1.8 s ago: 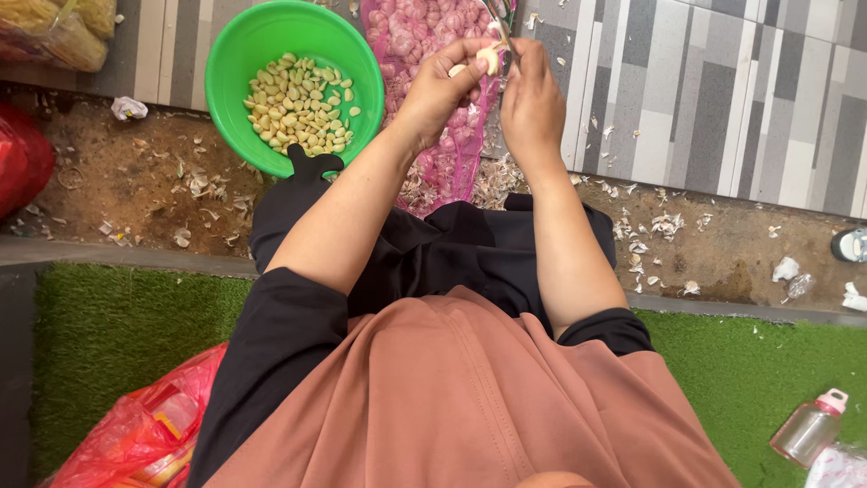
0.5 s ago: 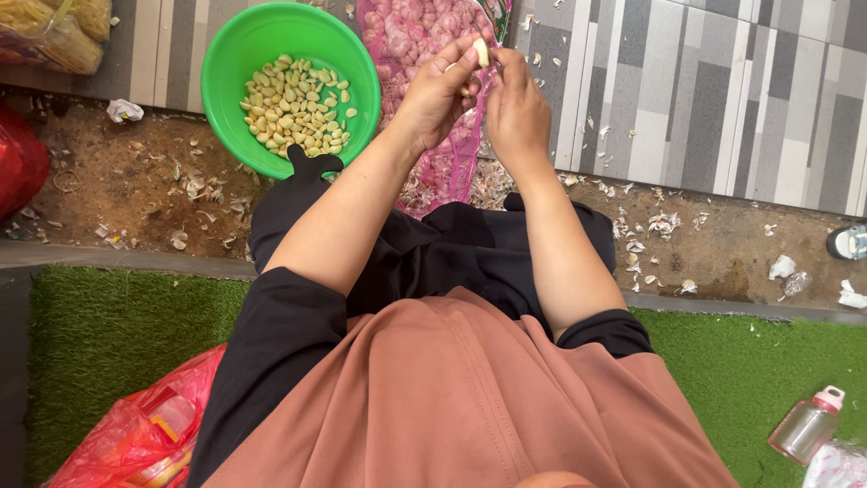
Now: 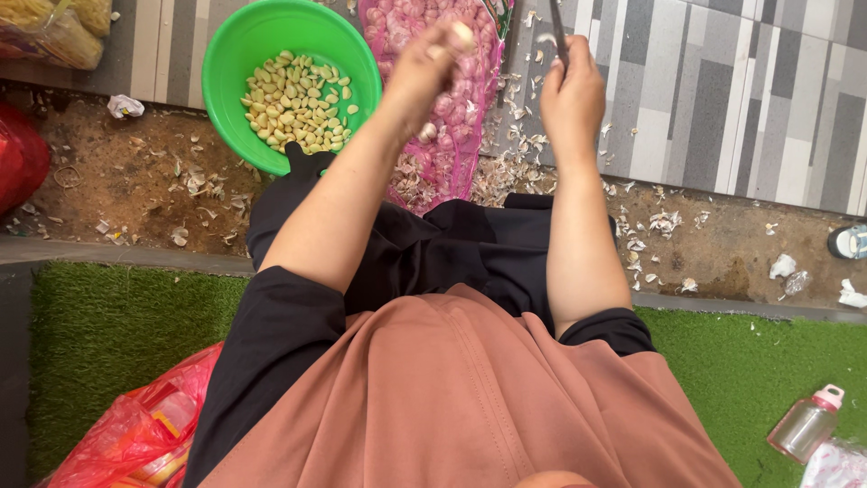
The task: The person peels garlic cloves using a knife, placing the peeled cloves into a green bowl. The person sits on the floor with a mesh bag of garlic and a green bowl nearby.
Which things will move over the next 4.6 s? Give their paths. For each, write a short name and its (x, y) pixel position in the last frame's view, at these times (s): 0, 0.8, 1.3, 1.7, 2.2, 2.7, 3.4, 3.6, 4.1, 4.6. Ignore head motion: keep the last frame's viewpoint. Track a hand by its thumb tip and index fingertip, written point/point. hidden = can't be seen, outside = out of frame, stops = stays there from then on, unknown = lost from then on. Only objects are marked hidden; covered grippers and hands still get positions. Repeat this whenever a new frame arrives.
kitchen knife: (558, 33) (529, 42) (499, 41) (499, 41) (517, 40) (505, 38) (508, 37) (499, 44) (524, 28) (533, 48)
garlic clove: hidden (442, 15) (478, 45) (479, 48) (485, 48) (482, 47) (481, 45) (482, 48) (490, 73) (479, 52)
left hand: (460, 46)/(462, 29) (445, 21)/(446, 19) (483, 52)/(481, 52) (483, 55)/(478, 56) (487, 53)/(491, 59) (486, 53)/(487, 63) (485, 52)/(488, 57) (487, 56)/(487, 63) (496, 80)/(504, 82) (485, 60)/(492, 51)
right hand: (561, 61)/(559, 53) (522, 66)/(528, 42) (494, 73)/(497, 52) (496, 75)/(500, 54) (503, 72)/(508, 53) (500, 71)/(504, 54) (505, 75)/(511, 43) (502, 77)/(504, 58) (530, 58)/(533, 38) (519, 72)/(526, 71)

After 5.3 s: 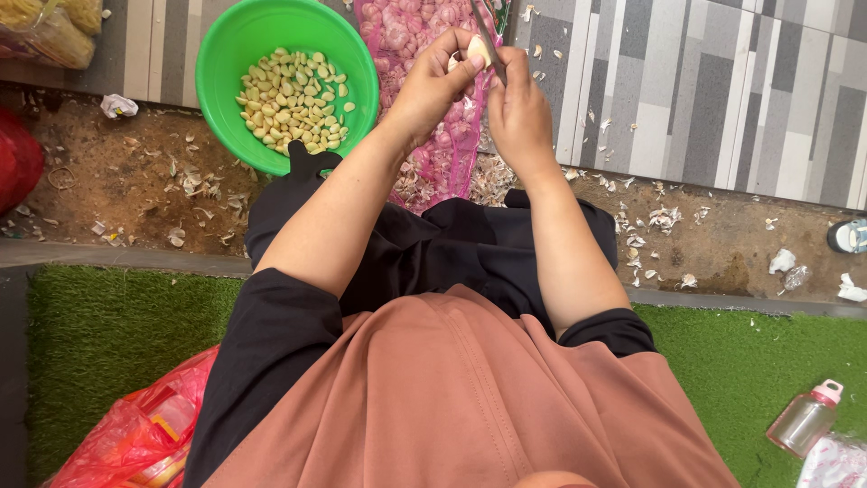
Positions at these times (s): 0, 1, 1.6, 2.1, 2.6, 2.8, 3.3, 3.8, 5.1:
kitchen knife: (489, 45) (536, 35) (505, 55) (535, 42) (493, 46) (491, 50) (518, 39) (514, 43) (524, 44)
garlic clove: (478, 50) (478, 66) (489, 67) (475, 47) (476, 46) (477, 47) (483, 64) (478, 50) (490, 69)
left hand: (482, 59)/(483, 54) (488, 77)/(486, 63) (484, 82)/(487, 67) (473, 58)/(481, 42) (478, 56)/(481, 38) (479, 57)/(483, 38) (479, 75)/(497, 52) (475, 55)/(483, 36) (498, 77)/(505, 51)
right hand: (496, 80)/(499, 56) (526, 68)/(535, 36) (504, 76)/(513, 60) (532, 79)/(543, 68) (495, 82)/(498, 52) (496, 80)/(499, 50) (523, 64)/(523, 44) (509, 72)/(515, 50) (531, 63)/(533, 45)

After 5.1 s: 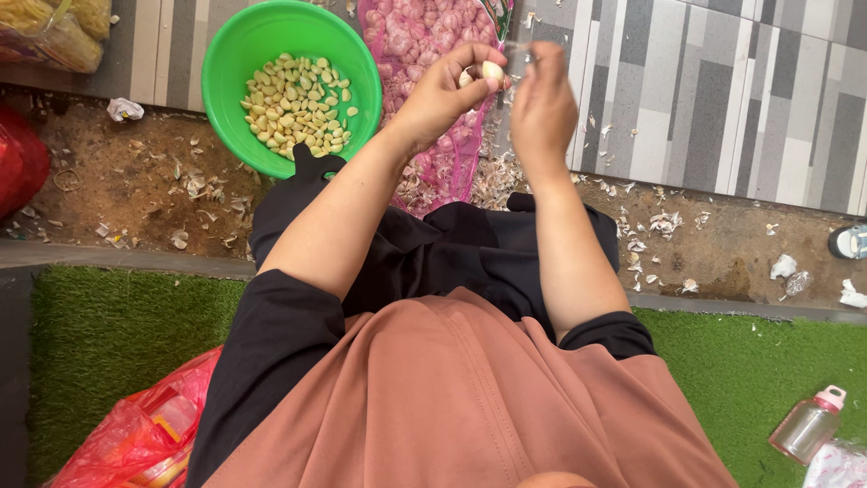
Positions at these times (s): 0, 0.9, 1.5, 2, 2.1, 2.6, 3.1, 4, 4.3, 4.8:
kitchen knife: (526, 49) (495, 56) (508, 46) (567, 31) (544, 38) (498, 46) (525, 46) (523, 48) (533, 75) (522, 56)
garlic clove: (492, 73) (481, 60) (491, 65) (487, 59) (485, 50) (486, 55) (488, 59) (437, 28) (302, 63) hidden
garlic clove: (466, 79) (452, 70) (458, 70) (455, 67) (455, 68) (455, 70) hidden hidden hidden (438, 30)
left hand: (500, 81)/(506, 56) (482, 63)/(475, 55) (493, 72)/(496, 51) (483, 65)/(495, 46) (480, 54)/(493, 37) (485, 61)/(489, 39) (480, 61)/(497, 46) (427, 30)/(445, 25) (333, 11)/(316, 5) (442, 27)/(447, 18)
right hand: (532, 68)/(534, 50) (499, 88)/(504, 58) (517, 73)/(519, 55) (557, 54)/(563, 31) (531, 69)/(543, 35) (504, 82)/(505, 61) (523, 79)/(537, 39) (537, 85)/(534, 69) (542, 105)/(555, 80) (525, 85)/(527, 91)

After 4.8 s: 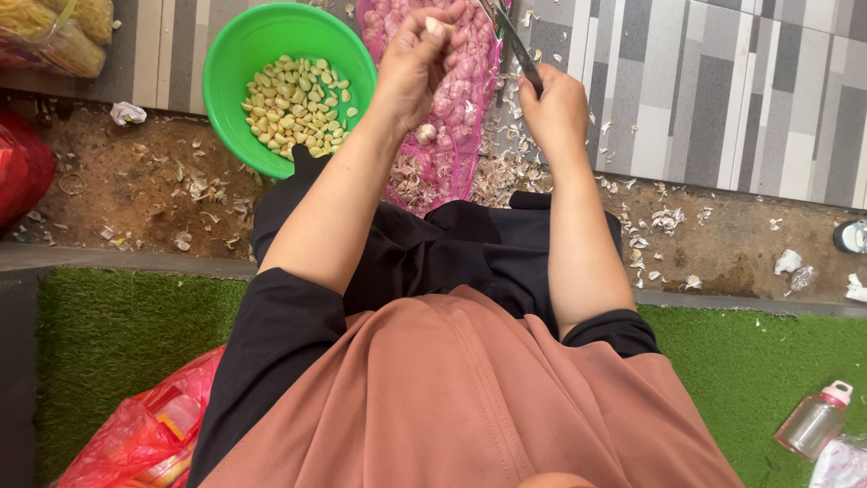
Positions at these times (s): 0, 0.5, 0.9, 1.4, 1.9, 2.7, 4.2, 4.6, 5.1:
kitchen knife: (520, 52) (498, 47) (506, 44) (516, 48) (521, 39) (513, 52) (494, 44) (504, 43) (514, 46)
garlic clove: (435, 27) (477, 55) (483, 62) (493, 63) (491, 58) (481, 60) (482, 54) (486, 59) (487, 63)
left hand: (439, 23)/(444, 15) (474, 57)/(470, 52) (485, 66)/(476, 62) (491, 79)/(492, 50) (491, 67)/(485, 56) (478, 58)/(480, 52) (478, 54)/(478, 49) (479, 56)/(488, 50) (490, 73)/(492, 49)
right hand: (523, 81)/(526, 87) (489, 84)/(495, 61) (494, 76)/(504, 63) (499, 81)/(506, 51) (506, 81)/(515, 55) (501, 79)/(500, 63) (494, 78)/(500, 62) (499, 75)/(505, 59) (515, 70)/(515, 58)

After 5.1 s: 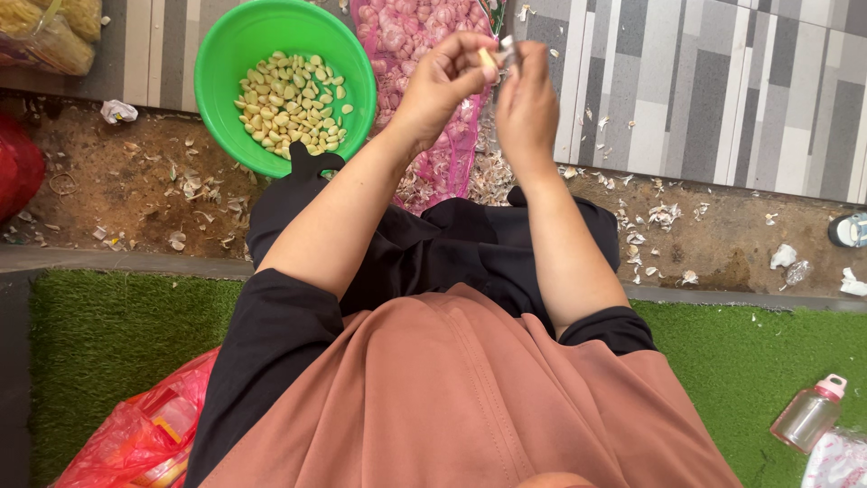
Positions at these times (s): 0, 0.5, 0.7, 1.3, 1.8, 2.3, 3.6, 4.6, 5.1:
kitchen knife: (515, 43) (518, 49) (518, 49) (504, 59) (522, 41) (503, 62) (517, 43) (535, 40) (557, 27)
left hand: (491, 71)/(493, 47) (479, 68)/(486, 42) (486, 73)/(483, 52) (489, 77)/(489, 60) (482, 58)/(486, 41) (489, 72)/(491, 56) (494, 76)/(501, 45) (474, 47)/(493, 28) unknown
right hand: (515, 68)/(516, 55) (517, 77)/(517, 72) (507, 78)/(518, 81) (505, 77)/(509, 59) (522, 73)/(530, 36) (506, 78)/(504, 59) (519, 76)/(530, 38) (526, 69)/(533, 55) (553, 56)/(555, 44)

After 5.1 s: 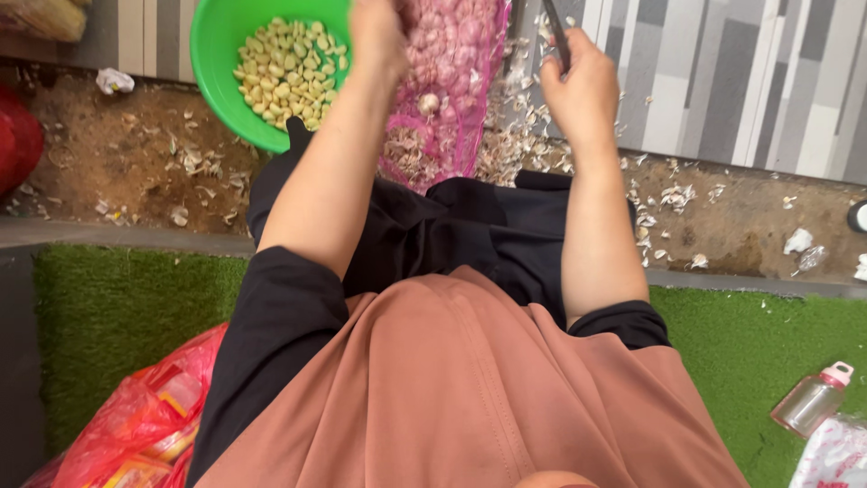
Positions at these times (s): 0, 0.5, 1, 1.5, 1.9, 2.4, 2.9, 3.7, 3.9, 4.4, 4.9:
kitchen knife: (557, 30) (575, 17) (572, 69) (574, 91) (532, 60) (496, 64) (478, 78) (503, 98) (502, 93) (505, 93) (535, 82)
garlic bulb: (428, 103) (428, 103) (419, 101) (413, 100) (489, 52) (500, 116) (482, 124) (496, 118) (489, 124) (486, 109) (467, 108)
right hand: (553, 58)/(555, 46) (558, 42)/(573, 51) (563, 101)/(578, 91) (567, 126)/(580, 112) (526, 91)/(541, 57) (474, 99)/(481, 78) (463, 102)/(466, 73) (491, 84)/(478, 68) (482, 88)/(481, 74) (485, 83)/(489, 71) (507, 78)/(516, 70)

